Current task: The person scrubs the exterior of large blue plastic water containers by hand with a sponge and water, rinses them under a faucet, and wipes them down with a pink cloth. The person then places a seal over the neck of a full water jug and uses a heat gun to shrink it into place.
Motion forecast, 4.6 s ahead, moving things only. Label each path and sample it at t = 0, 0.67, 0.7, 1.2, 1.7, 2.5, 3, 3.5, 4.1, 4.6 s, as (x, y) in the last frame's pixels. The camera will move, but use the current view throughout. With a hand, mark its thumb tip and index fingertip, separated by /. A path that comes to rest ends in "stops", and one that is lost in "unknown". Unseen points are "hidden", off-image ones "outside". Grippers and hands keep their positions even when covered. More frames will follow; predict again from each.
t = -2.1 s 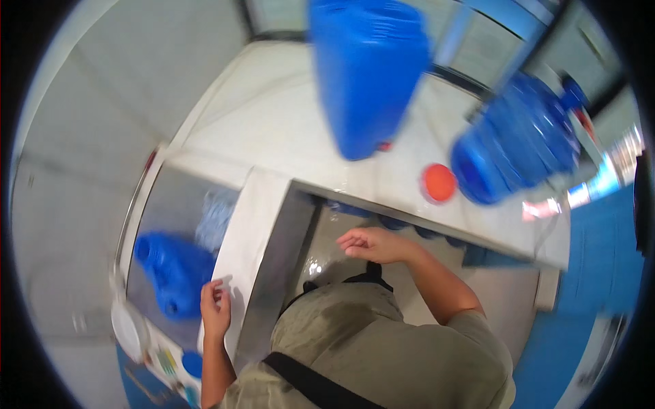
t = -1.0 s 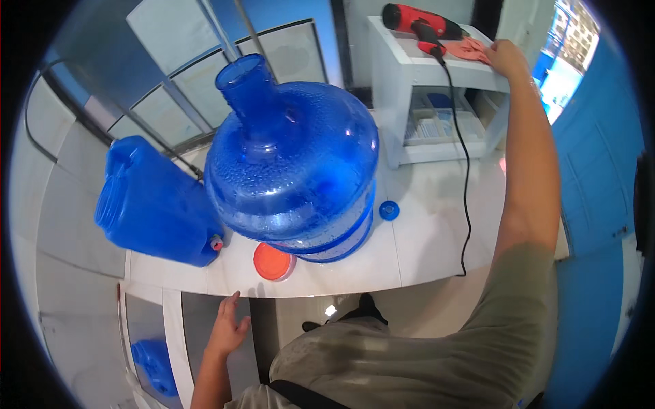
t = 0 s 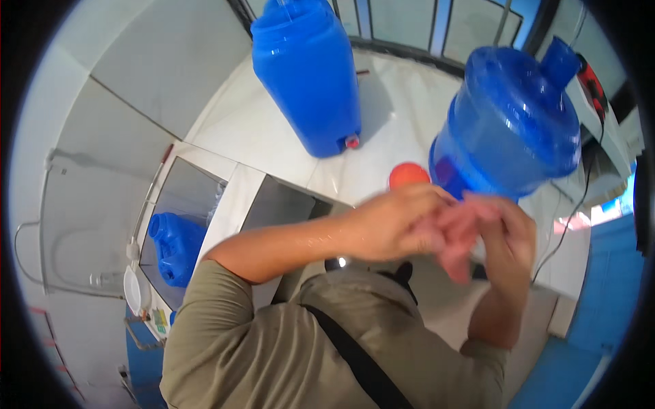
pink cloth: (457, 235) (384, 155) (386, 139) (364, 62) (365, 57) (339, 83) (370, 40) (342, 52) (376, 79) (288, 71)
left hand: (437, 242)/(451, 202) (278, 80)/(277, 57) (264, 67)/(260, 45) (250, 19)/(259, 12) (243, 25)/(254, 16) (240, 26)/(251, 17) (241, 25)/(250, 19) (243, 24)/(254, 17) (244, 24)/(252, 19) (189, 83)/(203, 57)
right hand: (493, 206)/(482, 194) (358, 122)/(361, 112) (360, 112)/(365, 98) (343, 58)/(351, 33) (337, 68)/(355, 30) (319, 83)/(337, 50) (328, 35)/(336, 15) (353, 42)/(338, 27) (344, 45)/(343, 30) (260, 87)/(252, 72)

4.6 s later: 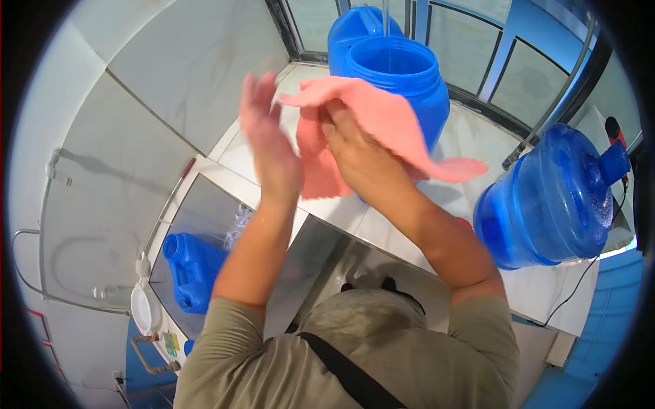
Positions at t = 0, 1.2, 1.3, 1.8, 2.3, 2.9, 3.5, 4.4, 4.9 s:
pink cloth: (368, 123) (320, 103) (313, 105) (362, 220) (427, 110) (435, 130) (441, 156) (490, 289) (476, 238)
red round lid: (448, 232) (448, 232) (448, 232) (448, 232) (448, 232) (448, 232) (448, 232) (458, 239) (471, 253)
left hand: (253, 125)/(257, 83) (337, 58)/(335, 61) (322, 70)/(341, 72) (384, 217)/(386, 212) (301, 160)/(299, 135) (349, 125)/(319, 85) (357, 131)/(321, 86) (443, 263)/(462, 214) (473, 249)/(474, 216)
right hand: (334, 138)/(323, 115) (441, 221)/(434, 217) (430, 221)/(423, 218) (389, 210)/(368, 203) (411, 120)/(409, 107) (431, 72)/(409, 72) (420, 75)/(392, 74) (503, 290)/(504, 268) (484, 247)/(475, 229)

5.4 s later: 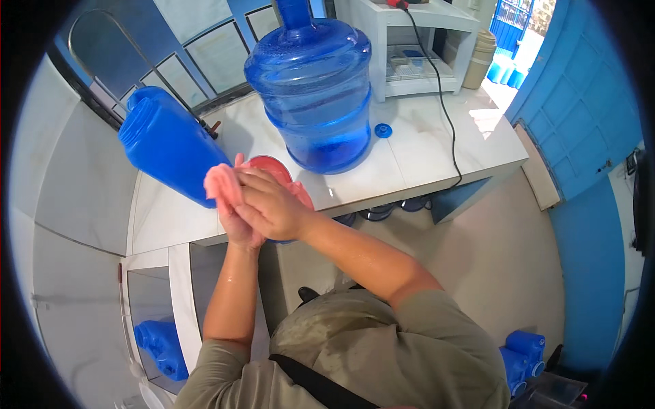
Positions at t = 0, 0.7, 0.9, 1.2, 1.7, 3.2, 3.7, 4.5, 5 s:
pink cloth: (225, 184) (192, 188) (237, 179) (279, 180) (239, 201) (325, 61) (339, 38) (261, 83) (285, 87)
red round lid: (269, 174) (224, 162) (227, 198) (268, 172) hidden (264, 179) stops
left hand: (212, 189)/(239, 158) (202, 175)/(226, 141) (207, 174)/(233, 141) (280, 177)/(256, 137) (218, 180)/(247, 165) (216, 171)/(200, 144) (343, 124)/(330, 69) (263, 38)/(265, 45) (289, 85)/(275, 66)
right hand: (240, 207)/(229, 190) (220, 220)/(206, 189) (232, 159)/(229, 131) (267, 178)/(258, 161) (238, 190)/(235, 172) (323, 58)/(324, 49) (329, 39)/(326, 38) (341, 62)/(336, 62) (327, 73)/(323, 71)

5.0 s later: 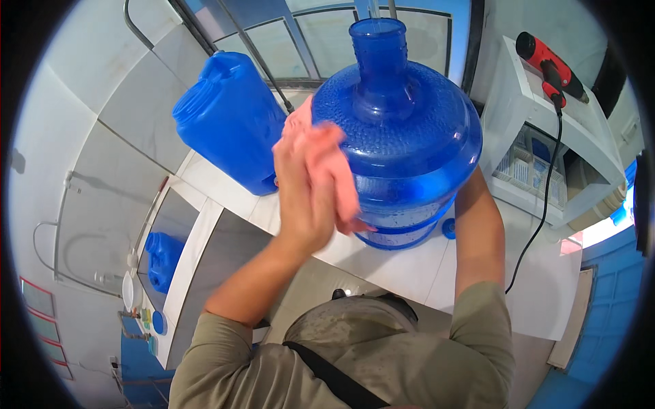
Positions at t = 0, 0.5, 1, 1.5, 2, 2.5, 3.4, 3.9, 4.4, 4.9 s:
pink cloth: (325, 169) (437, 170) (362, 192) (316, 113) (337, 145) (343, 136) (336, 132) (336, 130) (322, 128) (371, 145)
small blue jug cap: (449, 229) (449, 229) (449, 229) (451, 228) (564, 210) (495, 235) (354, 24) (351, 27) (354, 31) hidden
left hand: (332, 167)/(327, 130) (467, 216)/(474, 188) (396, 217)/(407, 177) (330, 63)/(349, 71) (342, 138)/(338, 87) (352, 153)/(342, 95) (350, 151)/(335, 85) (351, 158)/(336, 87) (368, 174)/(360, 108) (307, 67)/(315, 47)
right hand: (434, 122)/(433, 116) (433, 126)/(432, 119) (442, 145)/(442, 137) (451, 231)/(465, 220) (536, 205)/(552, 188) (497, 235)/(508, 219) (372, 62)/(368, 18) (370, 57)/(365, 19) (375, 51)/outside (415, 137)/(421, 113)

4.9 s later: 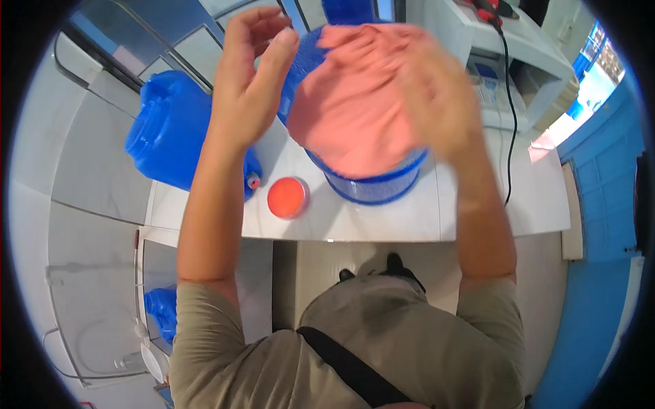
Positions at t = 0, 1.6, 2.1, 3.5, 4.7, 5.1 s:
pink cloth: (358, 100) (414, 208) (496, 72) (491, 266) (519, 359) (531, 319)
left hand: (288, 36)/(284, 20) (351, 54)/(338, 25) (345, 62)/(313, 17) (477, 301)/(477, 297) (506, 385)/(518, 367) (534, 341)/(533, 331)
right hand: (398, 81)/(396, 60) (415, 191)/(420, 177) (454, 38)/(423, 20) (533, 264)/(533, 256) (512, 367)/(514, 369) (519, 350)/(538, 335)

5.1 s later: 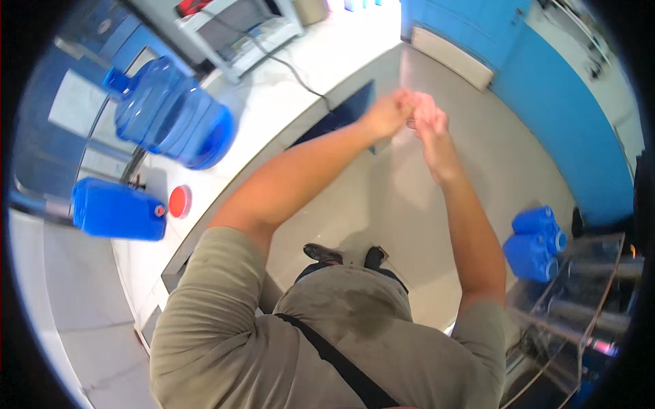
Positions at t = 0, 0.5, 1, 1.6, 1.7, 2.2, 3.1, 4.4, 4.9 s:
pink cloth: (421, 109) (366, 138) (349, 80) (334, 35) outside outside stops
blue printed plastic seal: hidden hidden hidden hidden hidden hidden (267, 18) (160, 101) (127, 63)
left hand: (423, 107)/(419, 107) (397, 156)/(382, 143) (390, 137)/(384, 133) (304, 120)/(310, 87) (293, 119)/(295, 88) (253, 123)/(246, 110) (246, 103)/(235, 92) (150, 123)/(146, 110) (113, 70)/(114, 72)
right hand: (413, 124)/(425, 103) (395, 134)/(388, 115) (403, 132)/(403, 129) (345, 44)/(333, 31) (288, 1)/outside (266, 15)/(267, 15) (271, 16)/(276, 20) (158, 101)/(165, 93) (120, 60)/(133, 60)

